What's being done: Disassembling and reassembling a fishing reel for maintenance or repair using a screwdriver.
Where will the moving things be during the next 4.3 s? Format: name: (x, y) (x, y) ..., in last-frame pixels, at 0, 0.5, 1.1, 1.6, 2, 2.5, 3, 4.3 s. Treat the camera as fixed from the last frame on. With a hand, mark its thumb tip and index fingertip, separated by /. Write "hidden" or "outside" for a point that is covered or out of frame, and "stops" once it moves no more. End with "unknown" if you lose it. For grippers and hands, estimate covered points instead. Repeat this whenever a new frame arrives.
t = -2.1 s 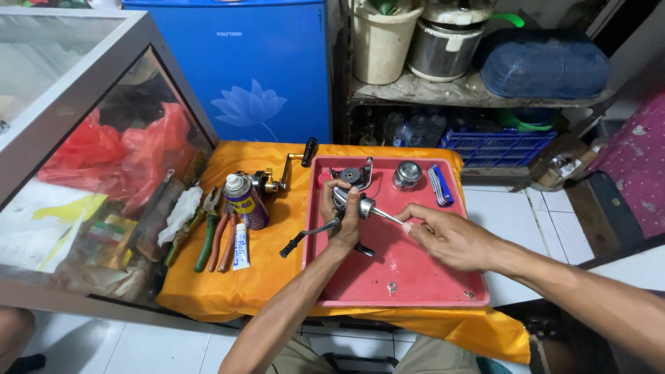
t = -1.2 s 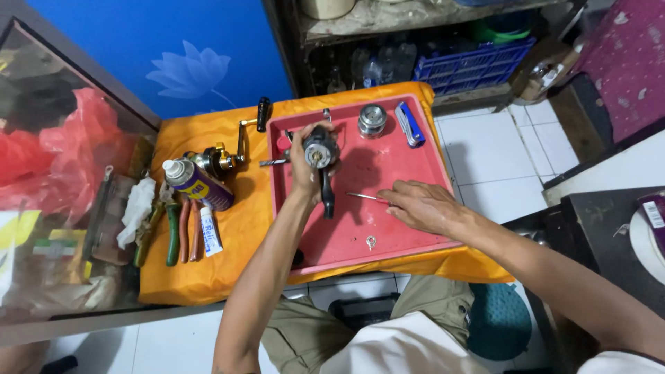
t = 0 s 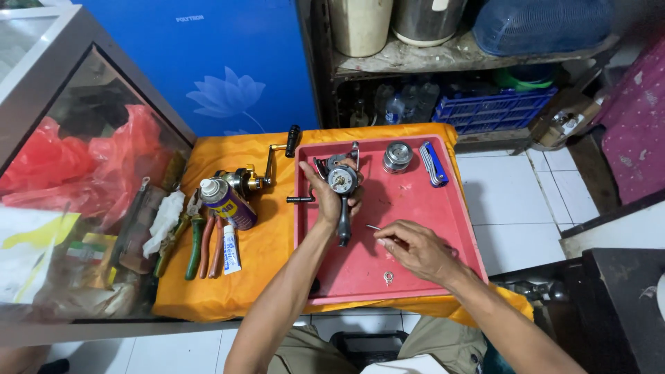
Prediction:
dark grey fishing reel body with crank: (342, 183) (349, 185) (349, 185) (350, 186) (349, 185) (348, 185) (345, 186) (396, 176)
left hand: (305, 163)/(358, 161) (317, 174)/(360, 174) (308, 167)/(363, 167) (308, 161)/(358, 163) (310, 165)/(365, 168) (309, 163)/(364, 167) (309, 163)/(360, 175) (384, 226)/(374, 212)
right hand: (383, 242)/(375, 238) (378, 209)/(373, 202) (372, 199)/(369, 193) (381, 198)/(378, 191) (383, 198)/(379, 189) (381, 204)/(376, 195) (375, 272)/(364, 273) (404, 262)/(415, 269)

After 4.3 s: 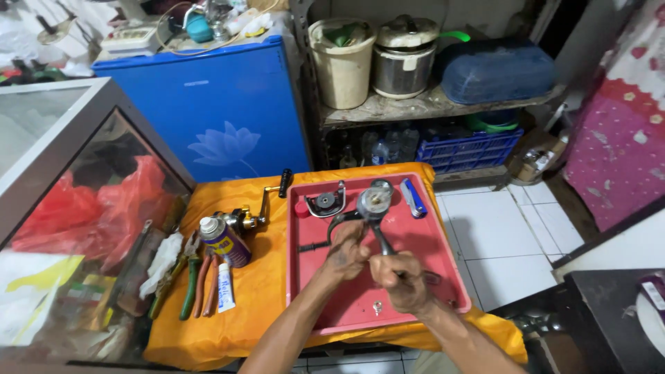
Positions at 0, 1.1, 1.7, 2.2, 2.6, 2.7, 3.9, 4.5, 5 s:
dark grey fishing reel body with crank: (373, 205) (404, 241) (389, 241) (393, 253) (398, 255) (394, 263) (397, 260) (394, 252) (386, 257)
left hand: (366, 251)/(359, 241) (340, 248)/(337, 250) (322, 263)/(328, 283) (322, 244)/(320, 274) (327, 264)/(333, 284) (314, 241)/(327, 261) (321, 222)/(310, 246) (328, 219)/(318, 234) (329, 222)/(317, 245)
right hand: (381, 278)/(394, 286) (443, 325)/(435, 331) (394, 316)/(381, 271) (402, 328)/(408, 321) (399, 328)/(407, 321) (395, 337)/(404, 329) (406, 331)/(421, 331) (411, 316)/(419, 314) (417, 307)/(421, 312)

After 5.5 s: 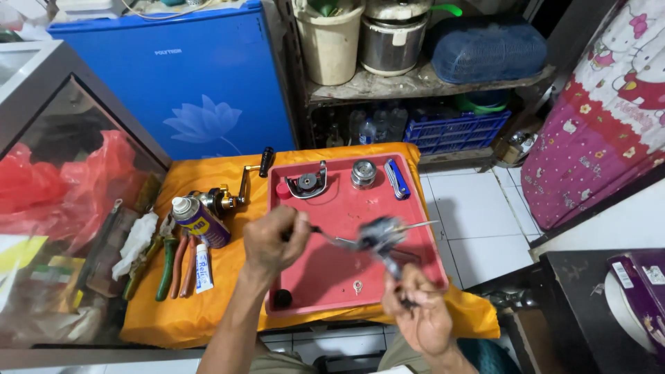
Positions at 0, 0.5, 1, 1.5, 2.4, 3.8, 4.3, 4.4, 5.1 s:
dark grey fishing reel body with crank: (380, 235) (397, 220) (370, 237) (372, 222) (372, 229) (329, 244) (296, 234) stops
left hand: (302, 215)/(294, 237) (331, 249)/(324, 263) (327, 256)/(318, 276) (328, 252)/(315, 273) (312, 214)/(312, 239) (318, 245)/(330, 246) (290, 242)/(299, 256) (283, 238)/(302, 239) (278, 234)/(297, 235)
right hand: (414, 296)/(411, 296) (405, 275)/(410, 285) (386, 276)/(381, 288) (384, 270)/(379, 276) (377, 285)/(376, 287) (340, 297)/(336, 299) (310, 310)/(297, 261) (329, 306)/(306, 248) (326, 192)/(317, 171)

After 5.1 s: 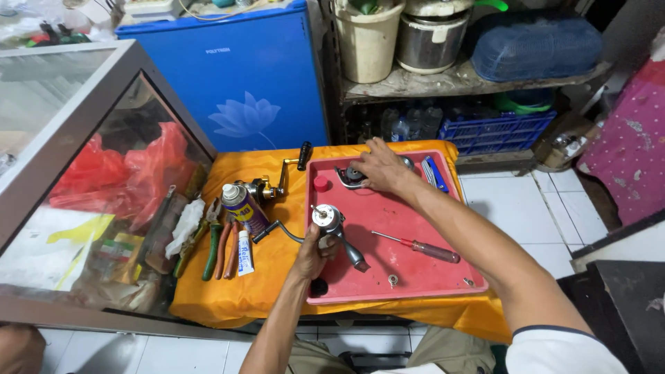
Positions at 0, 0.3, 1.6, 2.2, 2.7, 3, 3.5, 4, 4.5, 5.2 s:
dark grey fishing reel body with crank: (328, 222) (340, 227) (315, 245) (302, 272) (305, 259) (320, 237) (396, 236) (414, 234) (424, 228) (424, 235)
reel rotor with bail wire: (353, 175) (368, 172) (375, 173) stops
red spray can cap: (321, 183) (321, 183) (270, 174) (230, 188) stops
left hand: (315, 225)/(332, 227) (327, 231)/(342, 229) (295, 245)/(320, 246) (281, 283)/(320, 256) (289, 262)/(314, 253) (307, 243)/(319, 222) (382, 236)/(395, 229) (336, 215)/(337, 212) (373, 253)/(360, 268) (351, 197)/(341, 213)
right hand: (361, 187)/(353, 166) (377, 183)/(375, 165) (269, 186)/(266, 165) (234, 194)/(218, 180) (234, 198)/(216, 173) (319, 196)/(310, 173) (421, 302)/(412, 302) (425, 296)/(435, 306) (435, 294)/(438, 303) (436, 300)/(442, 311)

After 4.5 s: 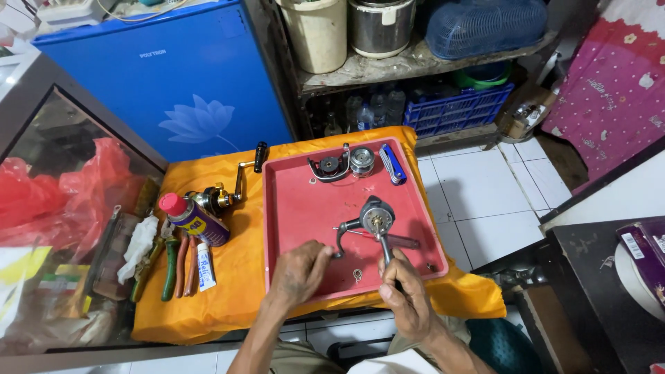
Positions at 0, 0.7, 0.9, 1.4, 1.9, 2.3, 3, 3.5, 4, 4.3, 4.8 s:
dark grey fishing reel body with crank: (375, 218) (374, 225) (373, 224) (370, 219) (369, 227) (380, 215) (351, 219) (328, 229) (351, 220) (345, 231) (351, 232)
left hand: (329, 249)/(319, 266) (298, 196)/(292, 213) (320, 218)/(313, 240) (330, 255)/(307, 259) (305, 214)/(284, 235) (319, 236)/(302, 260) (292, 232)/(284, 264) (245, 204)/(262, 236) (298, 229)/(286, 259) (271, 214)/(278, 250) (271, 210)/(278, 240)
right hand: (386, 285)/(392, 293) (387, 291)/(396, 300) (382, 294)/(391, 301) (383, 284)/(392, 228) (388, 301)/(384, 239) (387, 289)/(385, 228) (356, 277)/(354, 241) (338, 287)/(335, 241) (346, 281)/(343, 241) (341, 287)/(340, 253) (351, 285)/(345, 257)

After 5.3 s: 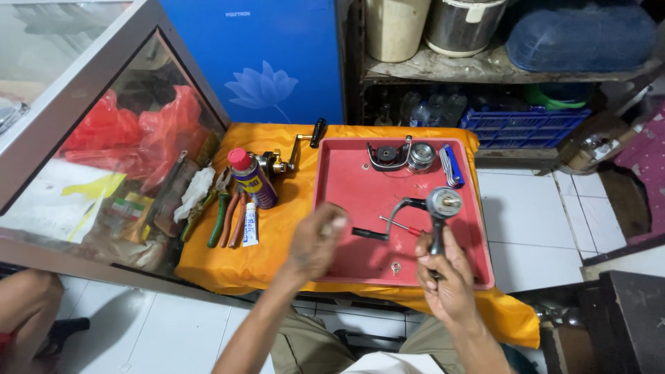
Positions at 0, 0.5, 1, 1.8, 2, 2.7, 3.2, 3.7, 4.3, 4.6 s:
dark grey fishing reel body with crank: (442, 205) (466, 210) (482, 209) (441, 183) (445, 173) (380, 155) (401, 175) (410, 197) (414, 209) (417, 210)
crumpled white rag: (194, 193) (202, 184) (209, 176) (202, 191) stops
left hand: (343, 222)/(345, 223) (216, 188)/(212, 171) (204, 189)/(201, 167) (464, 213)/(446, 152) (465, 193)/(444, 182) (387, 167)/(382, 160) (419, 186)/(407, 180) (410, 213)/(412, 176) (414, 224)/(415, 196) (416, 226)/(420, 192)
right hand: (423, 259)/(426, 223) (442, 263)/(452, 229) (456, 256)/(469, 218) (427, 236)/(433, 206) (445, 233)/(441, 193) (377, 259)/(375, 261) (424, 233)/(421, 229) (426, 230)/(432, 211) (407, 219)/(419, 194) (409, 219)/(422, 195)

